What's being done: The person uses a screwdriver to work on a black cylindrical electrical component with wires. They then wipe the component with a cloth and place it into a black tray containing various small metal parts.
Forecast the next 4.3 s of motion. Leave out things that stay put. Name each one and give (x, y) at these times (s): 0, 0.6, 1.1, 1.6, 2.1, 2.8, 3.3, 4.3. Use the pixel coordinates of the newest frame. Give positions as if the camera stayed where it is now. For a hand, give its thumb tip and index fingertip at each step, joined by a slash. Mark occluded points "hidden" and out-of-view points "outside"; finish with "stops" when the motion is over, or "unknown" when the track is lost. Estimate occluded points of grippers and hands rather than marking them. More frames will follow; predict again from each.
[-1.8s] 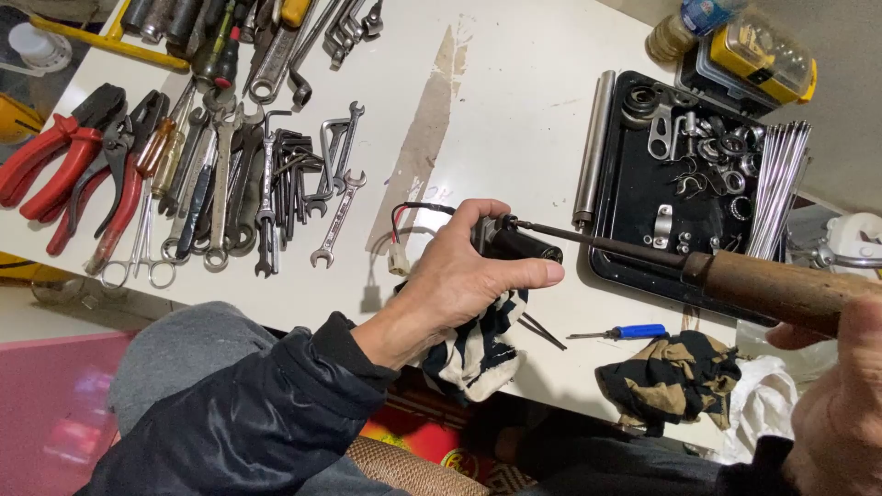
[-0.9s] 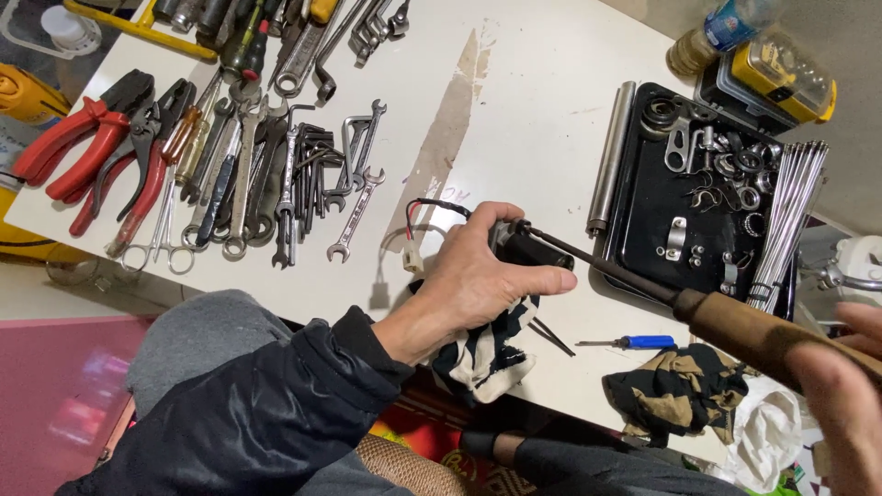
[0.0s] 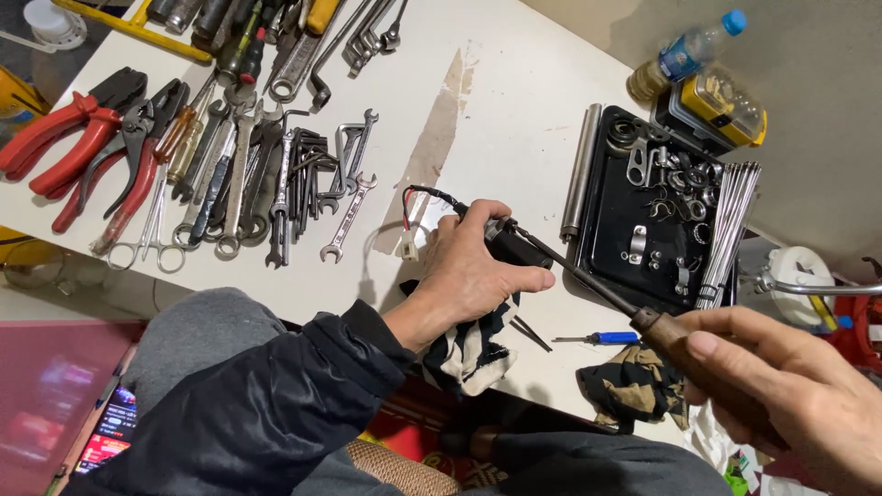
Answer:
long screwdriver with wooden handle: (646, 321) (660, 313) (672, 315) (675, 314) (675, 319) (674, 315) (669, 320) (675, 328)
left hand: (551, 279)/(513, 219) (554, 281)/(515, 219) (557, 286)/(517, 222) (558, 291)/(519, 226) (560, 294)/(520, 228) (561, 296)/(520, 228) (557, 298)/(520, 228) (560, 305)/(524, 234)
right hand: (689, 357)/(702, 340) (703, 369)/(726, 328) (689, 377)/(729, 336) (698, 376)/(747, 326) (696, 383)/(742, 330) (717, 356)/(718, 316) (712, 345)/(708, 320) (708, 364)/(711, 336)

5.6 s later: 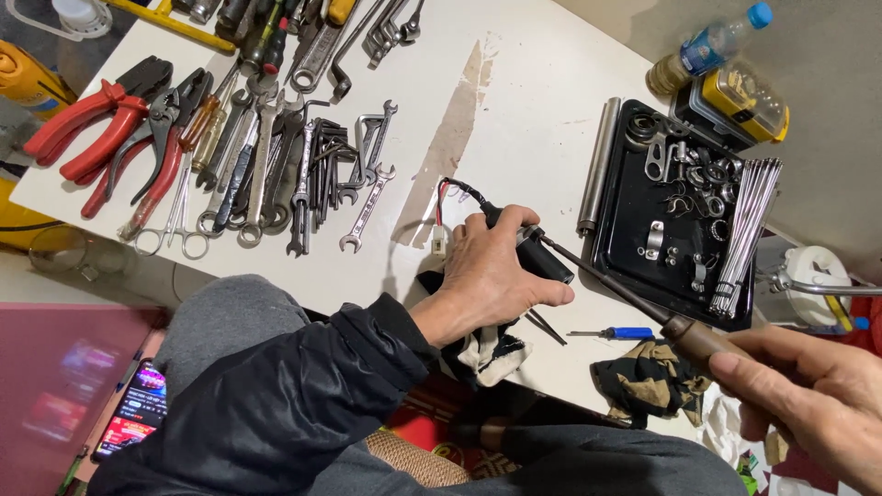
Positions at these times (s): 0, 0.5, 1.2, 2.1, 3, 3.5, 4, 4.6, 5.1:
long screwdriver with wooden handle: (678, 328) (680, 331) (686, 338) (671, 345) (658, 351) (660, 352) (657, 355) (663, 350) (655, 351)
right hand: (714, 357)/(708, 359) (713, 372)/(722, 350) (700, 389)/(715, 342) (697, 380)/(692, 372) (690, 389)/(675, 382) (688, 394)/(679, 383) (682, 398)/(696, 373) (682, 394)/(691, 359) (676, 393)/(673, 372)

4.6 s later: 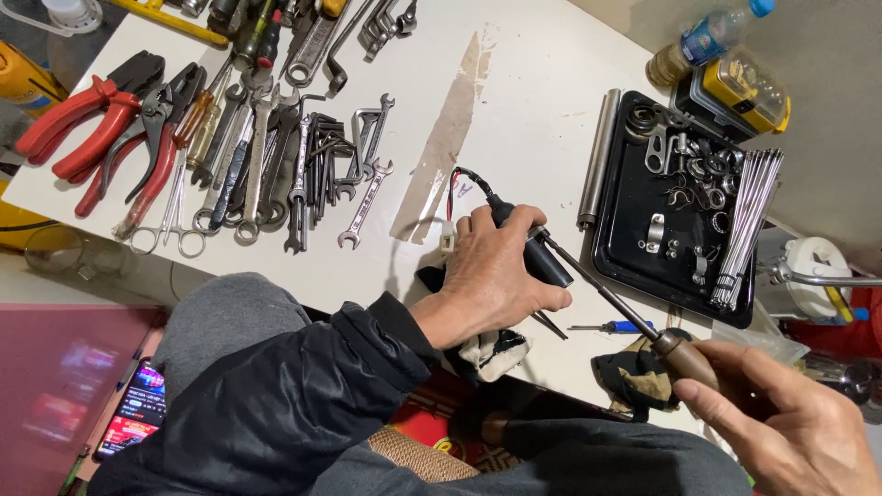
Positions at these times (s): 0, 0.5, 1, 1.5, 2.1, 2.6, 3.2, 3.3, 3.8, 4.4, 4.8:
long screwdriver with wooden handle: (666, 344) (657, 346) (661, 346) (719, 316) (640, 235) (627, 236) (609, 288) (617, 322) (604, 357) stops
black cylindrical motor with metal housing and wires: (535, 249) (531, 242) (532, 242) (537, 220) (570, 245) (564, 250) (521, 219) (513, 209) (515, 211) stops
left hand: (571, 303)/(539, 223) (565, 296)/(538, 216) (558, 293)/(538, 212) (585, 254)/(538, 191) (605, 283)/(562, 220) (550, 211)/(540, 236) (523, 182)/(515, 179) (513, 170)/(505, 169) (524, 167)/(504, 161) (528, 175)/(499, 155) (536, 200)/(506, 161)
right hand: (685, 388)/(693, 354) (679, 387)/(675, 367) (696, 371)/(678, 354) (695, 375)/(681, 368) (617, 244)/(574, 243) (560, 285)/(591, 283) (608, 324)/(597, 340) (620, 361)/(607, 362) (610, 397)/(615, 378) (614, 398)/(629, 366) (613, 405)/(640, 399)

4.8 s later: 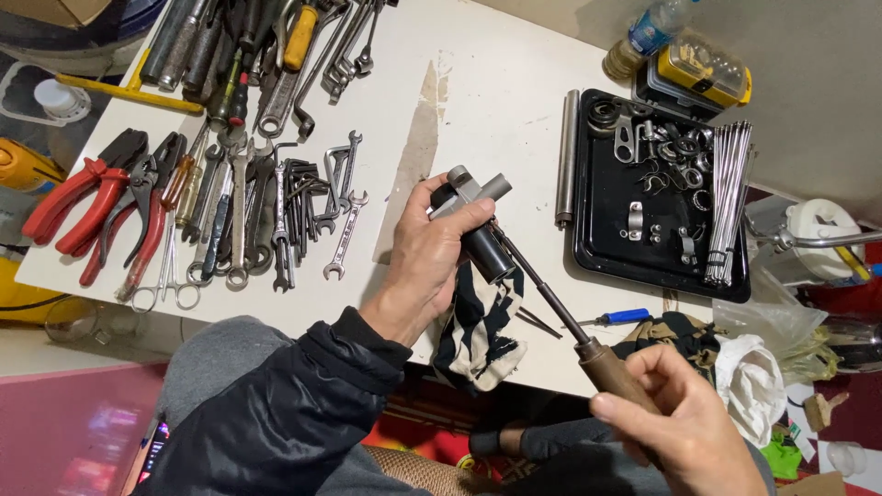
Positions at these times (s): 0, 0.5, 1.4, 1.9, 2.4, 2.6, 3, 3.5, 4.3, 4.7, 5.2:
left hand: (487, 206)/(458, 174) (487, 205)/(453, 172) (490, 206)/(457, 172) (501, 215)/(469, 172) (508, 231)/(473, 177) (506, 225)/(470, 174) (514, 237)/(479, 175) (512, 234)/(475, 173) (505, 232)/(469, 167) stops
right hand: (600, 393)/(626, 384) (597, 381)/(605, 371) (592, 383)/(601, 375) (582, 405)/(592, 382) (582, 404)/(615, 371) (604, 395)/(598, 403) (591, 399)/(613, 391) (567, 405)/(596, 380) (608, 381)/(576, 390) (602, 389)/(588, 396) (589, 399)/(590, 392)

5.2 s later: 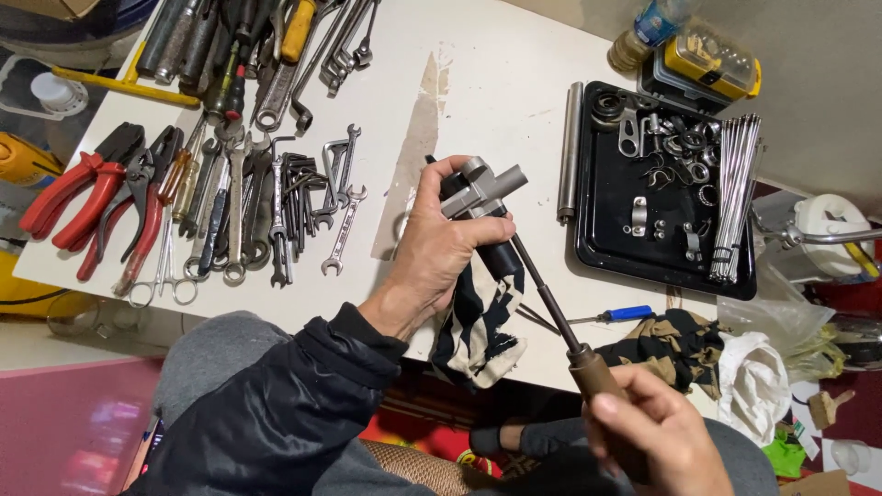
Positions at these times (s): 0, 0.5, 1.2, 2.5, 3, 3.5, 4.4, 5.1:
right hand: (593, 399)/(594, 392) (578, 400)/(601, 377) (599, 390)/(593, 388) (612, 395)/(574, 391) (582, 393)/(586, 379) (588, 387)/(605, 355) (611, 385)/(579, 398) (585, 392)/(583, 389)

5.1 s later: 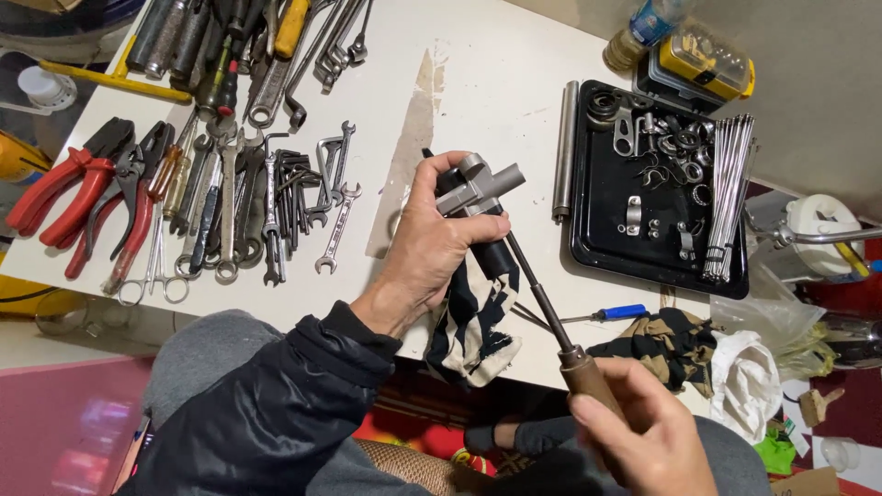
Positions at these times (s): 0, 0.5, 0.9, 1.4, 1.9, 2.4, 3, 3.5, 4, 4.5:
right hand: (581, 388)/(579, 385) (605, 375)/(558, 382) (594, 385)/(590, 356) (585, 383)/(597, 351) (577, 395)/(591, 367) (592, 392)/(584, 373) (588, 393)/(576, 390) (598, 387)/(584, 373) (619, 370)/(581, 360) (619, 372)/(580, 370)

